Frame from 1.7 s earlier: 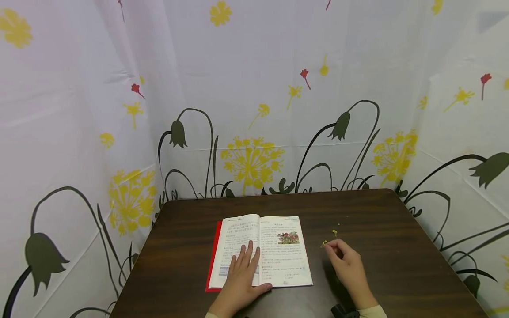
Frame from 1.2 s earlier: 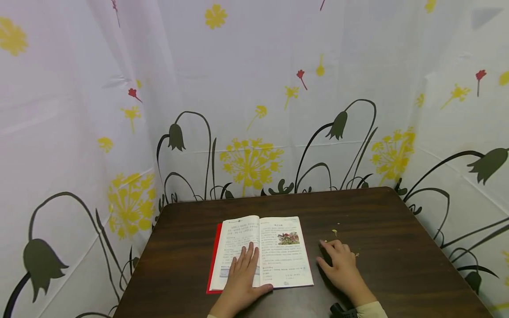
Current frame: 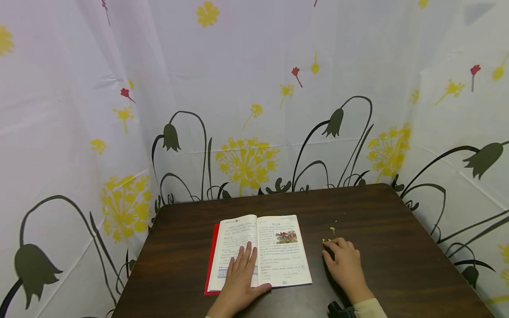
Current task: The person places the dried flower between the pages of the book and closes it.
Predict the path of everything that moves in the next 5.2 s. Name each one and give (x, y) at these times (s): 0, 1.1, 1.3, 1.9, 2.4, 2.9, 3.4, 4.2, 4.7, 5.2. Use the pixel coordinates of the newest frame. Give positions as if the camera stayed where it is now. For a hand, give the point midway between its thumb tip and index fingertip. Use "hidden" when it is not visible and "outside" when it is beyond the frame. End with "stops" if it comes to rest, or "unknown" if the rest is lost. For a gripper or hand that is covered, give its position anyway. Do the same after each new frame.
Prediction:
short dried sprig with yellow blossoms: (325, 241) (322, 249) (321, 249) (323, 247) (319, 250) (309, 246) (279, 242) (265, 249) (263, 247) (262, 246)
right hand: (312, 246) (313, 250) (314, 250) (316, 247) (311, 247) (301, 244) (272, 239) (256, 245) (254, 248) (268, 256)

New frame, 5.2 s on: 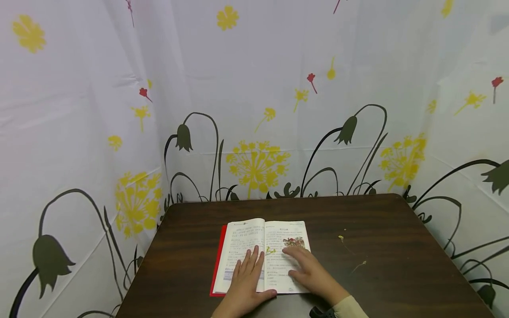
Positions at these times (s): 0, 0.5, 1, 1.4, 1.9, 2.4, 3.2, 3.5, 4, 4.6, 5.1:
right hand: (275, 260) (290, 272) (292, 272) (292, 274) (289, 268) (271, 273) (272, 286) (273, 286) (284, 272) (324, 241) (341, 236)

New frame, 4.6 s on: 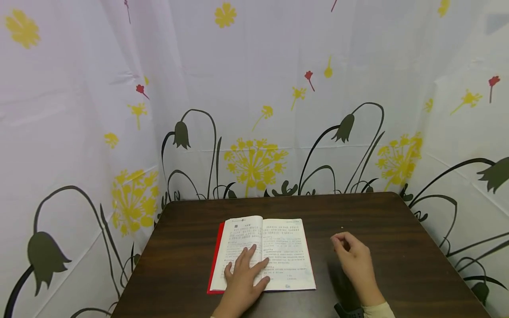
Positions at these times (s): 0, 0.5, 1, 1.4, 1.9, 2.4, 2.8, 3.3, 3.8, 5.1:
long-stemmed yellow dried flower: (339, 238) (339, 238) (339, 238) (341, 239) (342, 223) (318, 225) (305, 230) (282, 250) (278, 249) (265, 245)
right hand: (321, 238) (338, 234) (338, 251) (335, 253) (333, 236) (315, 233) (297, 243) (277, 257) (267, 269) (289, 268)

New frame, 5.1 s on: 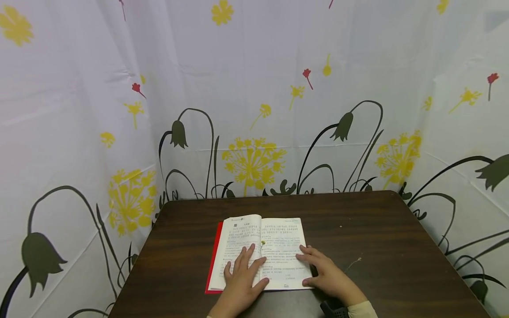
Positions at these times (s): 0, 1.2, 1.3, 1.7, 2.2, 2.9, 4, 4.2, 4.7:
thin dried stem with small bud: (355, 262) (355, 262) (355, 262) (355, 262) (355, 262) (355, 262) (337, 258) (334, 260) (334, 263)
left hand: (258, 269) (242, 247) (240, 249) (240, 259) (253, 262) (255, 264) (262, 273) stops
right hand: (288, 267) (253, 273) (249, 279) (246, 283) (254, 289) (321, 273) (332, 265) stops

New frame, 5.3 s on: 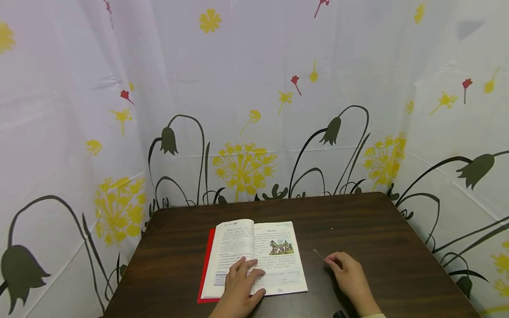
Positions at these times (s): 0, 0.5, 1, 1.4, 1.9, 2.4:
thin dried stem with small bud: (319, 254) (308, 249) (267, 257) (268, 258) (260, 262) (260, 262)
left hand: (257, 281) (247, 267) (243, 264) (212, 261) (206, 263) (207, 255)
right hand: (315, 259) (303, 258) (262, 261) (260, 267) (255, 264) (258, 258)

